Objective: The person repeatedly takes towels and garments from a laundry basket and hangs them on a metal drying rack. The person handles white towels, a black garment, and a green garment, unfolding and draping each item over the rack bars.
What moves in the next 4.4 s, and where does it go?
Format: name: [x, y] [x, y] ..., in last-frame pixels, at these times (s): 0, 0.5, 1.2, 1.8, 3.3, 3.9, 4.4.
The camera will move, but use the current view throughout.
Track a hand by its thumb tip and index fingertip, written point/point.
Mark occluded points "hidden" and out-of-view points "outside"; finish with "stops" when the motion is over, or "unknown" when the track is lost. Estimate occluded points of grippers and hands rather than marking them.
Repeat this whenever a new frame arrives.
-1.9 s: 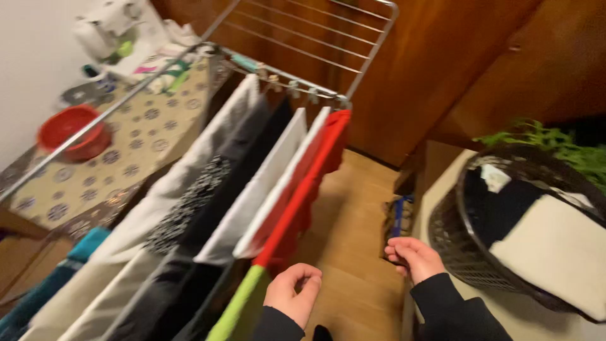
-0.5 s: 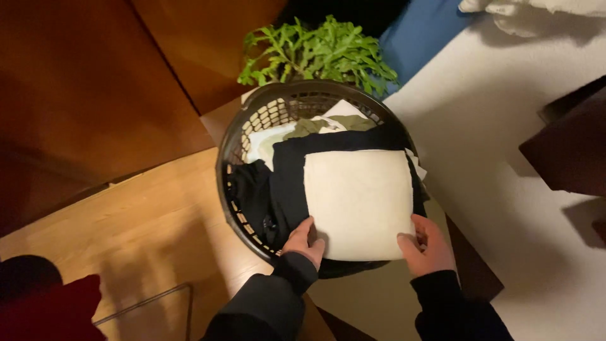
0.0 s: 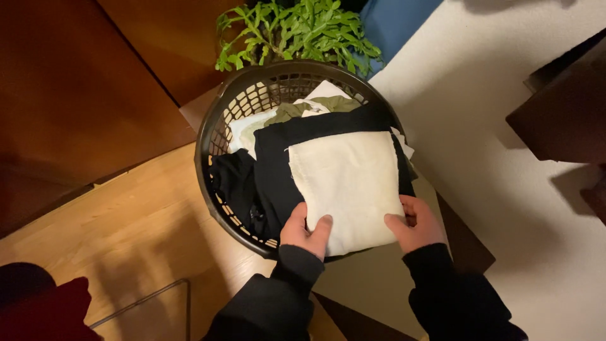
plain cream towel: [347, 189] [357, 335] outside hidden hidden hidden hidden
left hand: [325, 219]/[315, 212] [346, 324]/[363, 290] outside outside unknown
right hand: [385, 216]/[400, 201] [355, 268]/[343, 239] outside outside outside unknown

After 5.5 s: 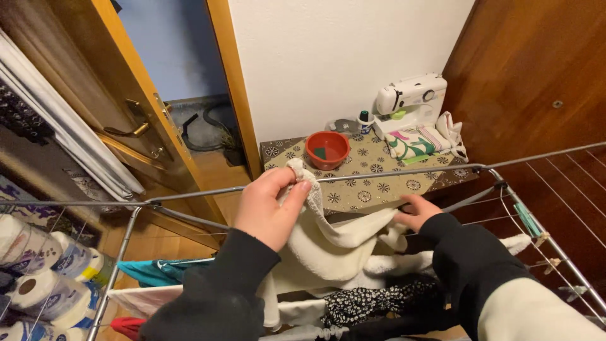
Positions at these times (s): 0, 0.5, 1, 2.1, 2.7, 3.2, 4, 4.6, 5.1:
plain cream towel: [331, 242] [364, 220] [375, 189] [362, 266] [357, 266] [350, 239] [342, 256] [342, 258] [347, 246]
left hand: [304, 184]/[303, 188] [380, 221]/[361, 182] [284, 183]/[287, 176] [324, 277]/[332, 276] [325, 263]/[318, 276] [323, 256]/[309, 263] [299, 263]/[297, 264] [289, 266]/[285, 263] [327, 286]/[326, 276]
right hand: [393, 214]/[402, 195] [377, 184]/[368, 182] [451, 147]/[447, 143] [409, 259]/[402, 261] [380, 259]/[390, 266] [371, 249]/[374, 242] [386, 253]/[382, 252] [395, 250]/[392, 246] [405, 264]/[399, 252]

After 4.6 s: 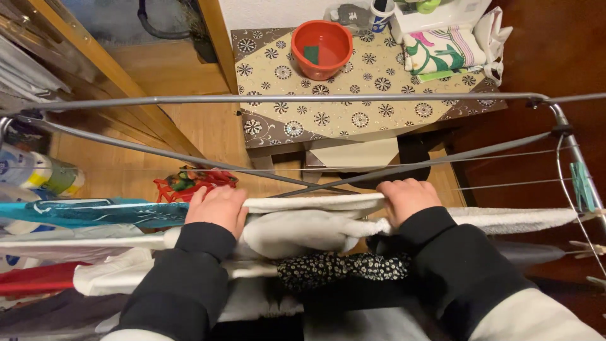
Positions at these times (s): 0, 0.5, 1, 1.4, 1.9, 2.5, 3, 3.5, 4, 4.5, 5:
plain cream towel: [314, 205] [323, 192] stops
left hand: [245, 209]/[243, 202] [287, 246]/[288, 230] outside/[352, 332] outside outside outside outside outside outside outside outside
right hand: [384, 201]/[382, 194] [396, 229]/[391, 210] outside/[446, 327] outside outside outside outside outside outside outside unknown

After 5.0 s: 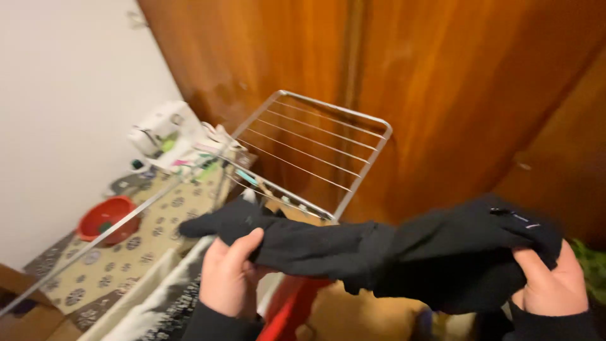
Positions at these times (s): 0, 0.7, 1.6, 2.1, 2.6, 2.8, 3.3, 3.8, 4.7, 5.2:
black garment: [379, 254] [174, 271] [199, 200] [148, 212] [185, 228] [184, 248] [161, 231] [166, 205] [145, 189] [135, 207]
left hand: [258, 230]/[258, 228] [138, 331]/[127, 326] [114, 331]/[74, 314] outside [126, 236]/[137, 227] [128, 242]/[135, 230] [164, 223]/[170, 214] [148, 209]/[125, 209] [15, 298]/[15, 289] outside/[5, 312]
right hand: [512, 237]/[521, 222] [192, 187]/[187, 167] [214, 105]/[206, 98] [214, 139]/[207, 134] [238, 227]/[237, 224] [234, 230]/[240, 230] [228, 226]/[218, 223] [242, 191]/[241, 190] [251, 124]/[237, 116] [238, 138]/[233, 143]

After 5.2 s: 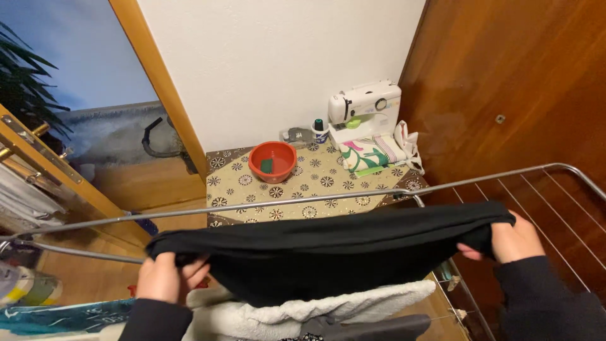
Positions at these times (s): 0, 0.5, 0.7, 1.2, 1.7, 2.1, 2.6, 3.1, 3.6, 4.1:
black garment: [331, 256] [318, 235] [298, 243] [310, 264] [313, 272] [314, 270] [327, 274] [327, 275] [326, 273] [306, 277]
left hand: [175, 246]/[181, 241] [203, 224]/[212, 210] [215, 212]/[219, 203] [269, 278]/[272, 276] [250, 272]/[239, 286] [257, 294]/[238, 306] [261, 287]/[252, 309] [275, 288]/[267, 307] [201, 298]/[199, 307] [173, 287]/[169, 301]
right hand: [488, 225]/[472, 221] [422, 231]/[427, 202] [375, 241]/[368, 247] [374, 263]/[380, 270] [363, 264]/[371, 252] [399, 278]/[394, 260] [401, 270]/[416, 276] [412, 268]/[409, 262] [450, 246]/[444, 239] [426, 248]/[425, 243]

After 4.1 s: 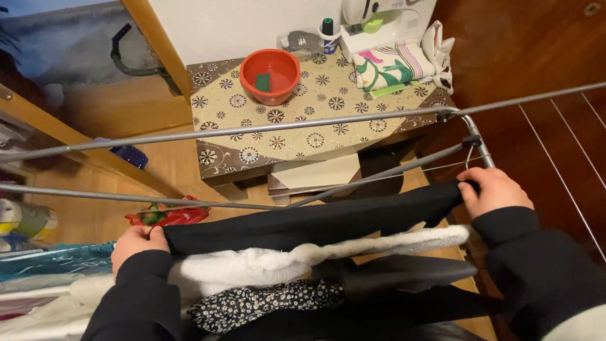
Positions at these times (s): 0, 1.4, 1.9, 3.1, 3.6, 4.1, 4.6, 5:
black garment: [317, 223] [320, 186] [320, 186] [320, 186] [320, 186] [320, 186] [320, 186] hidden
left hand: [157, 229]/[156, 243] outside outside outside outside unknown
right hand: [464, 186]/[461, 179] outside outside outside unknown

